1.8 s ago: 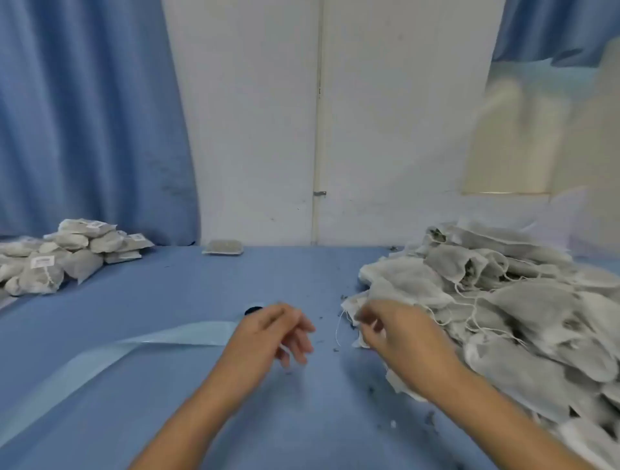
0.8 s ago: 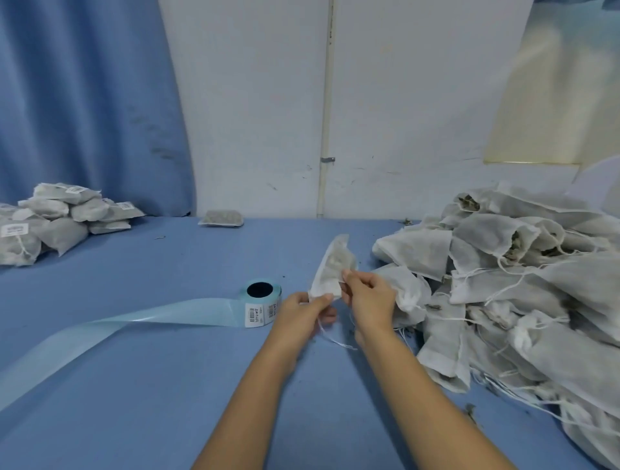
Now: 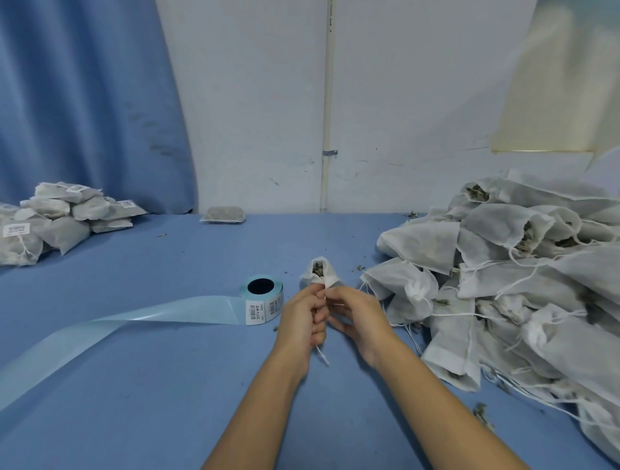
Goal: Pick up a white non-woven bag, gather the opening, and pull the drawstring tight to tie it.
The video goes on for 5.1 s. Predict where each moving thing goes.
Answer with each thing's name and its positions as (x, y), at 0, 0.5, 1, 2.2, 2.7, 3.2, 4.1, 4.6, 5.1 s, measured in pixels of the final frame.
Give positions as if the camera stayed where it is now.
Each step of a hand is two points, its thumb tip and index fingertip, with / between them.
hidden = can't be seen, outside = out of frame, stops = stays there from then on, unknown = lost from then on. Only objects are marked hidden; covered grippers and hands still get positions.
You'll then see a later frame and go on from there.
white non-woven drawstring bag: (320, 274) (346, 265) (338, 274) (329, 277) (305, 268) (326, 292) (328, 282) (328, 283) (319, 286)
left hand: (321, 305)/(330, 290) (312, 312)/(329, 295) (327, 297)/(335, 297) (315, 298)/(312, 307) (324, 290)/(329, 273) (304, 283)/(312, 291) (299, 285)/(310, 288) (309, 295)/(317, 294) (311, 298)/(307, 279)
right hand: (323, 293)/(318, 295) (351, 273)/(349, 269) (334, 285)/(331, 284) (336, 289)/(331, 299) (340, 298)/(329, 273) (336, 296)/(318, 289) (322, 301)/(307, 285) (333, 282)/(329, 273) (330, 289)/(332, 275)

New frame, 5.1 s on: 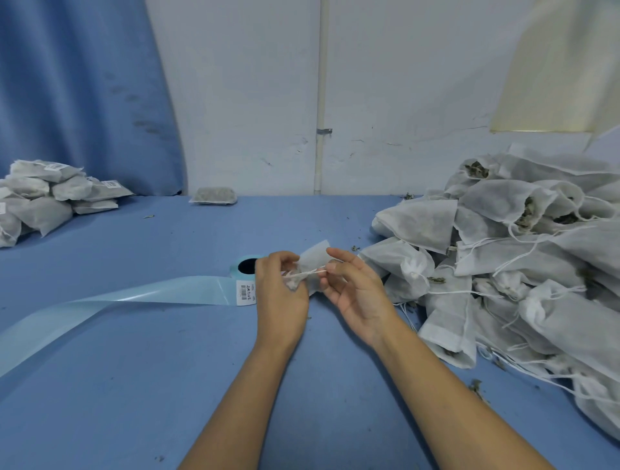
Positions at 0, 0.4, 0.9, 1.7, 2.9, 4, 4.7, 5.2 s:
white non-woven drawstring bag: (312, 265) (314, 260) (297, 264) (258, 255) (278, 303) (273, 297) (261, 265) (269, 264)
blue label roll with trailing backing strip: (245, 277) (245, 277) hidden hidden (276, 262) (289, 266) stops
white barcode label: (245, 292) (245, 292) hidden hidden hidden (314, 271) (291, 266) (290, 285)
left hand: (304, 277)/(300, 257) (295, 261)/(290, 250) (260, 255)/(264, 247) (252, 242)/(252, 231) (279, 291)/(281, 293) (275, 281)/(275, 284) (269, 253)/(252, 242) (279, 257)/(265, 238)
right hand: (323, 267)/(325, 252) (334, 267)/(334, 262) (317, 268)/(316, 266) (264, 285)/(255, 255) (299, 287)/(300, 266) (313, 266)/(321, 264) (299, 261)/(303, 263) (288, 278)/(300, 213)

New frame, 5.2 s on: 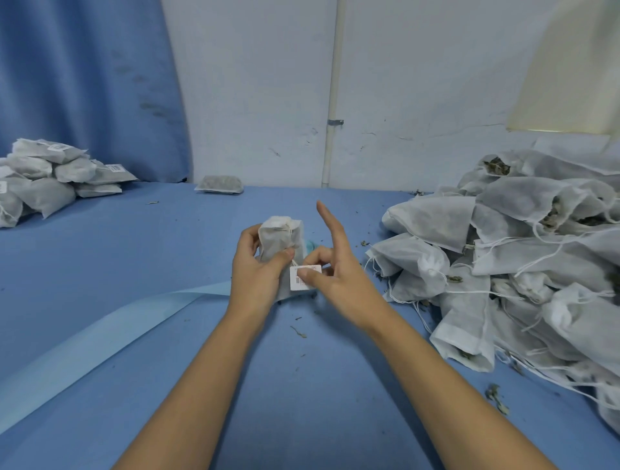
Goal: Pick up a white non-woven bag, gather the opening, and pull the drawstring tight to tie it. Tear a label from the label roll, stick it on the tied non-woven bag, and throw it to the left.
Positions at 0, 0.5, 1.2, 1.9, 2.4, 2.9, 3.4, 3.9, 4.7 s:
white non-woven drawstring bag: (283, 254) (291, 256) (310, 241) (138, 200) stops
white non-woven drawstring bag: (409, 259) (409, 259) (409, 259) (409, 259) (415, 257) (344, 230) (342, 232) (346, 251) (337, 251)
blue label roll with trailing backing strip: (310, 254) (310, 254) (310, 254) (310, 254) (310, 254) (308, 256) (306, 257) (298, 256) (261, 259)
white barcode label: (305, 277) (300, 273) (315, 255) hidden hidden hidden hidden hidden hidden
left hand: (290, 248)/(277, 228) (291, 240)/(283, 229) (308, 241)/(308, 264) (282, 239)/(257, 217) (319, 255)/(324, 238) (309, 234)/(310, 231) (295, 241)/(297, 234) (293, 265)/(291, 254) (308, 249)/(307, 271)
right hand: (299, 270)/(315, 202) (293, 266)/(314, 239) (317, 244)/(317, 252) (339, 253)/(351, 238) (348, 264)/(408, 242) (331, 268)/(323, 231) (349, 249)/(349, 248) (347, 245)/(359, 281) (329, 256)/(320, 257)

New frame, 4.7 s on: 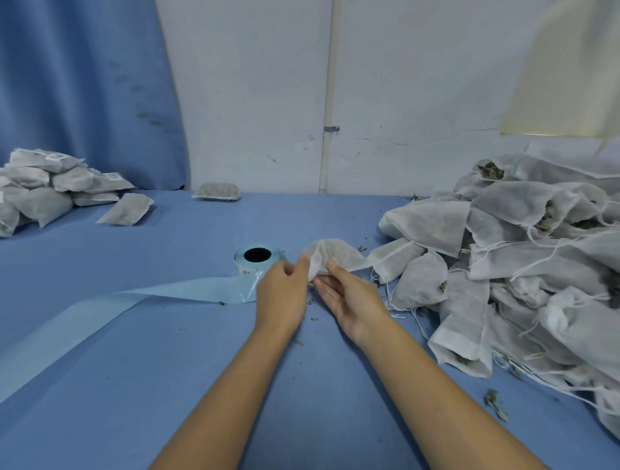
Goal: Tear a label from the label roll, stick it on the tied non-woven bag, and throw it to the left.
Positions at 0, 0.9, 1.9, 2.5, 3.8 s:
white non-woven drawstring bag: (332, 258) (310, 249) (327, 246) (319, 275) (314, 271)
left hand: (305, 256)/(303, 278) (309, 276)/(313, 252) (324, 255)/(333, 251) (296, 254)/(302, 261) (292, 264)/(300, 272)
right hand: (325, 263)/(317, 264) (310, 265)/(305, 275) (340, 261)/(330, 260) (332, 273)/(313, 263) (331, 272)/(313, 268)

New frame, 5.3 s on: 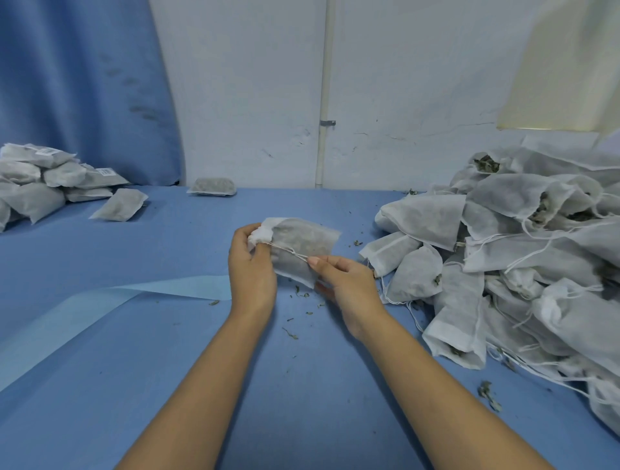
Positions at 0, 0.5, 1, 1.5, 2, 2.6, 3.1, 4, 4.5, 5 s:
white non-woven drawstring bag: (297, 248) (284, 246) (278, 274) (270, 279) (263, 280) (268, 282) (270, 270) (265, 264) (271, 258) (296, 244)
white barcode label: hidden hidden hidden hidden hidden (284, 267) (304, 258) (282, 281) (279, 276) (298, 257)
left hand: (263, 234)/(267, 223) (298, 242)/(271, 230) (270, 267)/(269, 271) (258, 268)/(261, 276) (250, 265)/(251, 277) (258, 268)/(254, 280) (265, 266)/(266, 263) (273, 261)/(274, 253) (274, 238)/(278, 239) (288, 251)/(297, 251)
right hand: (309, 259)/(304, 263) (306, 254)/(304, 259) (310, 271)/(307, 271) (290, 270)/(293, 247) (272, 267)/(277, 260) (280, 269)/(279, 264) (307, 256)/(304, 246) (280, 273)/(295, 226) (276, 266)/(281, 259) (303, 245)/(297, 249)

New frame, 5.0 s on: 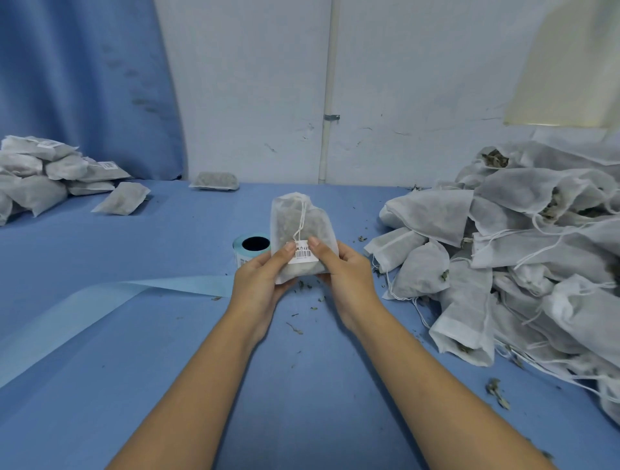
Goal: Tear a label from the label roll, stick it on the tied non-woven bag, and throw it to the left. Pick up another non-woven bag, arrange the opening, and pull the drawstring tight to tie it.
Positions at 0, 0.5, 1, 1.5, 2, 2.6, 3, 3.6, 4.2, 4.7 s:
white non-woven drawstring bag: (302, 237) (144, 170) (59, 234) stops
white non-woven drawstring bag: (395, 248) (395, 248) (396, 243) (324, 239) (318, 245) (312, 234) (324, 239) (311, 228) (311, 237) (305, 242)
white barcode label: (303, 252) (169, 166) hidden hidden hidden hidden hidden hidden hidden hidden
left hand: (293, 245)/(302, 246) (240, 218)/(229, 228) (317, 247)/(327, 244) (308, 250)/(314, 251) (308, 252)/(304, 248) (314, 261)/(294, 235) (321, 266)/(313, 243) (290, 240)/(283, 239) (315, 241)/(318, 245) (292, 226)/(303, 233)
right hand: (309, 239)/(303, 244) (319, 240)/(316, 241) (358, 271)/(366, 253) (347, 253)/(328, 235) (336, 245)/(333, 253) (326, 250)/(325, 244) (318, 245)/(321, 257) (326, 242)/(314, 253) (306, 259)/(292, 268) (298, 294)/(312, 307)

